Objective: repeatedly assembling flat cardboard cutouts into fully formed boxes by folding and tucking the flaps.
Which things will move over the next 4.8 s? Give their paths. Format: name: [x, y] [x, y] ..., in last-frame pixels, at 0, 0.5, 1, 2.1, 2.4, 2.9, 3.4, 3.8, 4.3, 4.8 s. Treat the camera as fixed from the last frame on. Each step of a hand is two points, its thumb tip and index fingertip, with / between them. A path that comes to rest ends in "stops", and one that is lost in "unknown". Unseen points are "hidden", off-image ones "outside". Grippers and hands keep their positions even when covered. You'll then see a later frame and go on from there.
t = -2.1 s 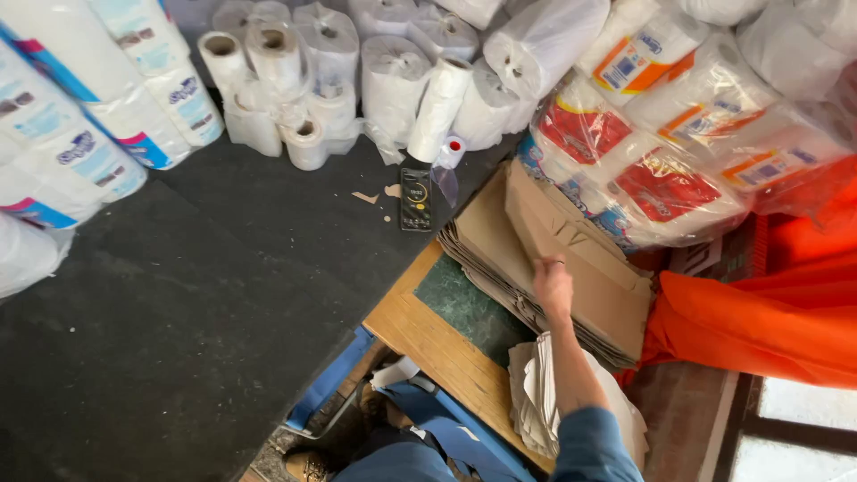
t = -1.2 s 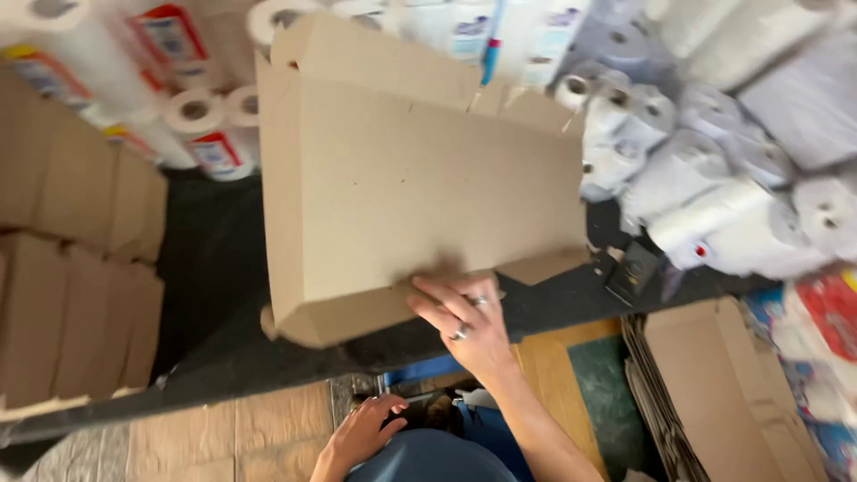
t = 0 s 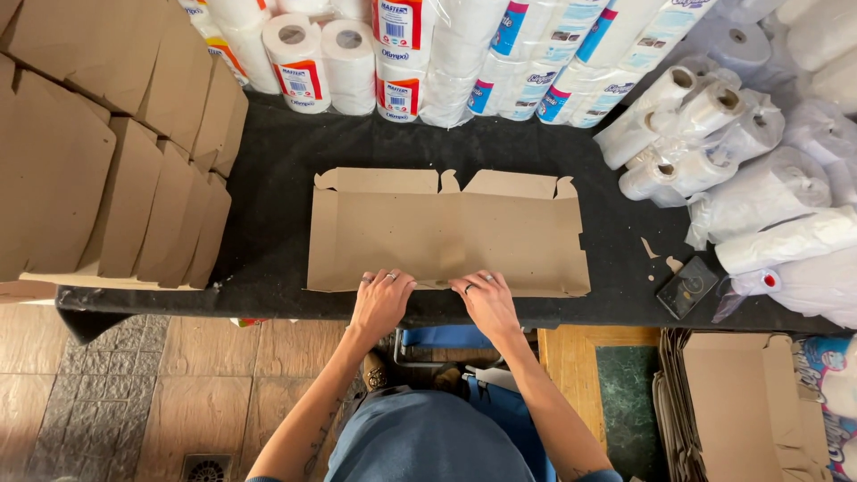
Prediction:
left hand: [415, 284]/[409, 287] [414, 284]/[411, 284] [415, 286]/[407, 287] [420, 283]/[417, 281] [418, 285]/[416, 287] [416, 283]/[412, 286] [418, 283]/[413, 285] [418, 288]/[414, 285] [397, 295]/[396, 289] [371, 321]/[381, 320]
right hand: [454, 287]/[454, 286] [446, 283]/[434, 263] [434, 285]/[412, 254] [441, 284]/[430, 258] [452, 290]/[453, 271] [449, 287]/[454, 290] [441, 293]/[433, 266] [439, 290]/[423, 256] [443, 287]/[441, 279] [463, 280]/[459, 280]

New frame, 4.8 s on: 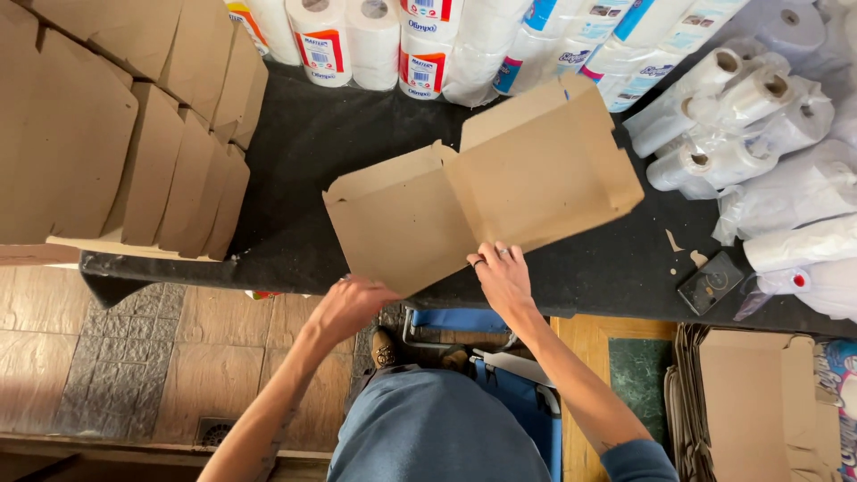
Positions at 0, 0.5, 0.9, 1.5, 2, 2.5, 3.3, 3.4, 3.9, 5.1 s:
brown cardboard box cutout: [465, 201] [477, 177] [482, 174] [469, 171] [463, 171] [457, 170] [460, 172] [457, 173] [461, 171] [460, 205]
left hand: [385, 301]/[395, 300] [435, 323]/[445, 315] [458, 296]/[450, 294] [454, 289]/[446, 292] [416, 294]/[425, 267] [407, 297]/[407, 293] [412, 294]/[417, 294] [412, 294]/[417, 293] [433, 286]/[424, 293] [460, 270]/[458, 266]
right hand: [479, 264]/[475, 263] [443, 326]/[448, 309] [474, 318]/[477, 316] [465, 294]/[468, 291] [481, 295]/[491, 297] [433, 300]/[434, 292] [440, 292]/[442, 291] [440, 296]/[442, 293] [444, 294]/[440, 285] [483, 289]/[478, 267]

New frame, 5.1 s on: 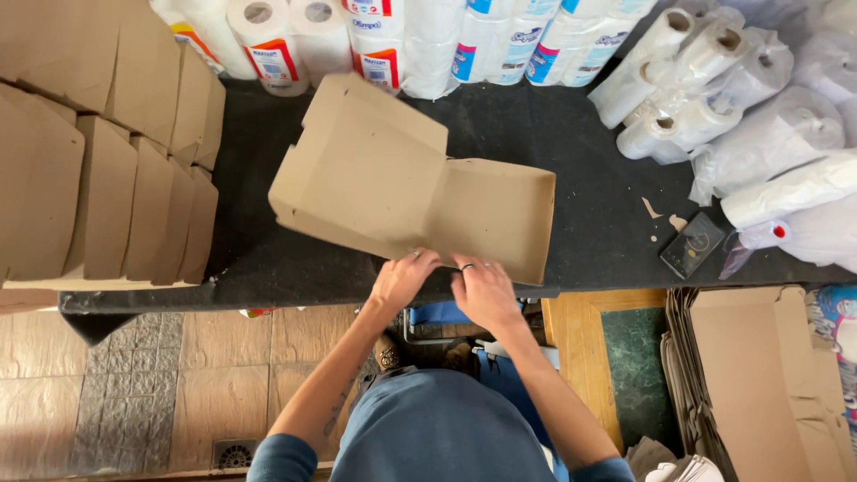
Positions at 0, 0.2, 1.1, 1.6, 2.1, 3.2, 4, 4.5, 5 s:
brown cardboard box cutout: [428, 198] [428, 195] [432, 193] [433, 194] [440, 197] [432, 212] [428, 211] [432, 209] [433, 219]
left hand: [438, 263]/[435, 259] [430, 266]/[432, 263] [424, 264]/[438, 263] [427, 266]/[440, 271] [427, 272]/[443, 273] [327, 301]/[333, 296] [337, 285]/[335, 288] [352, 282]/[354, 284] [315, 256]/[335, 245]
right hand: [460, 279]/[453, 259] [455, 273]/[457, 268] [466, 270]/[465, 253] [460, 272]/[457, 241] [469, 270]/[461, 263] [381, 276]/[379, 272] [381, 273]/[373, 270] [374, 277]/[378, 281] [407, 305]/[395, 311]

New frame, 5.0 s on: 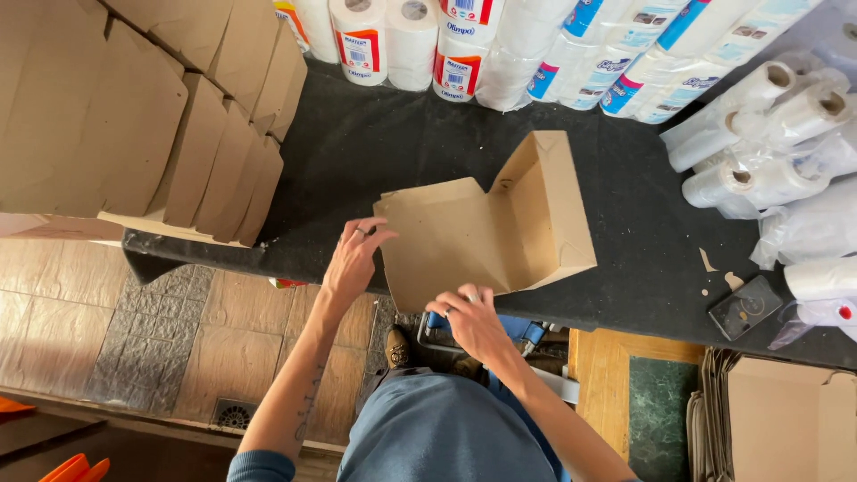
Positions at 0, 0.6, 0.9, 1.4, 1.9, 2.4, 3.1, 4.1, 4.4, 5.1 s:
brown cardboard box cutout: [493, 230] [506, 211] [509, 204] [501, 202] stops
left hand: [372, 244]/[393, 237] [460, 291]/[456, 285] [506, 293]/[501, 284] [520, 288]/[516, 287] [521, 290]/[518, 288] [520, 287]/[515, 291] [521, 286]/[519, 284] [520, 277]/[516, 282] [521, 285]/[520, 283] [523, 284]/[520, 284]
right hand: [449, 309]/[436, 312] [566, 279]/[558, 258] [514, 315]/[525, 306] [545, 314]/[547, 312] [536, 305]/[540, 305] [537, 309]/[539, 308] [532, 306]/[541, 317] [546, 308]/[546, 305] [538, 305]/[537, 308] [535, 301]/[532, 303]

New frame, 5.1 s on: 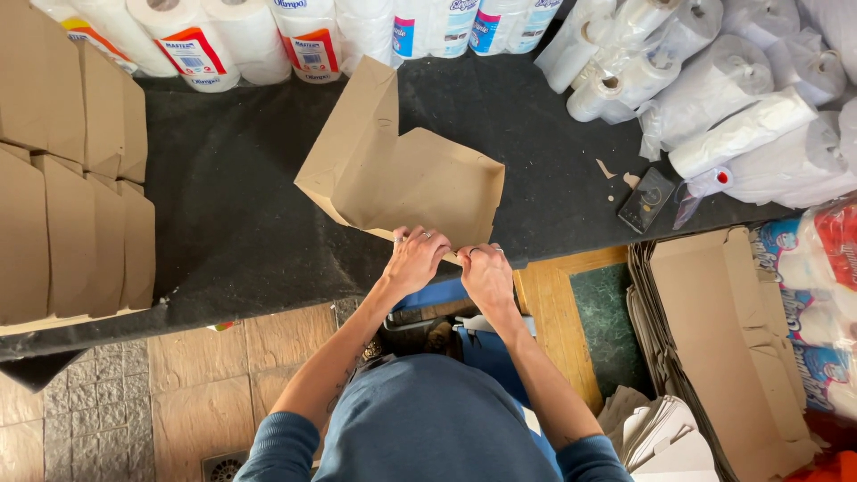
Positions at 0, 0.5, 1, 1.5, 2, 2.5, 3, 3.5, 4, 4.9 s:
left hand: [447, 250]/[444, 250] [445, 250]/[444, 250] [451, 258]/[447, 249] [450, 257]/[445, 249] [454, 267]/[430, 260] [443, 273]/[430, 281] [441, 277]/[434, 281] [439, 274]/[435, 282] [434, 261]/[431, 254] [435, 260]/[429, 260]
right hand: [465, 261]/[463, 264] [469, 263]/[467, 266] [460, 257]/[460, 256] [462, 253]/[459, 253] [458, 258]/[454, 257] [444, 262]/[442, 265] [443, 263]/[443, 264] [440, 260]/[442, 260] [451, 277]/[460, 268] [461, 277]/[452, 272]

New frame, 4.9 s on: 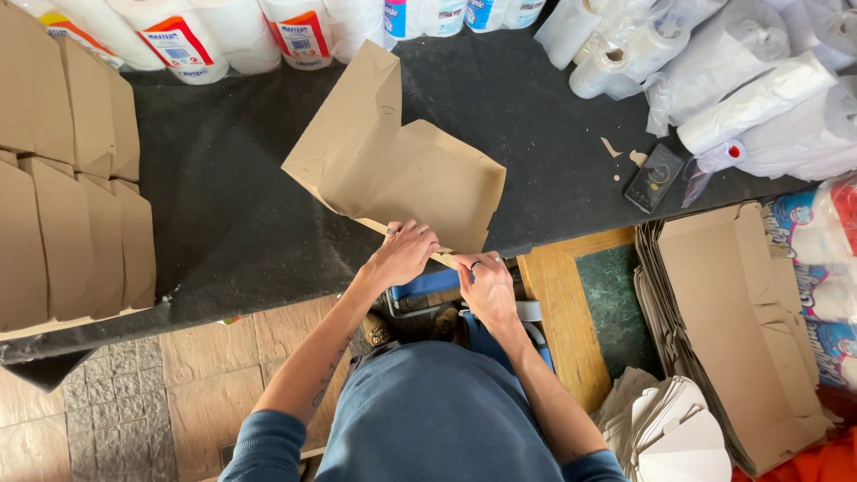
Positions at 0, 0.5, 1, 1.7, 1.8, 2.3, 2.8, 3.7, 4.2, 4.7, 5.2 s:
brown cardboard box cutout: [392, 158] [392, 159] [390, 157] [390, 156] [389, 153] [385, 161] [397, 173] [414, 182] [410, 217] [417, 223] [412, 225]
left hand: [435, 250]/[429, 250] [435, 249]/[430, 250] [438, 249]/[430, 249] [431, 252]/[429, 241] [408, 241]/[406, 236] [326, 210]/[277, 172] [365, 262]/[341, 266] [337, 196]/[293, 148] [328, 213]/[345, 191] [353, 238]/[350, 226] [364, 248]/[344, 237]
right hand: [462, 266]/[453, 262] [463, 266]/[456, 261] [449, 264]/[450, 258] [456, 269]/[461, 262] [460, 265]/[463, 263] [482, 255]/[474, 251] [476, 188]/[475, 183] [492, 162]/[504, 113] [484, 232]/[462, 193] [470, 238]/[480, 230] [455, 251]/[476, 231]

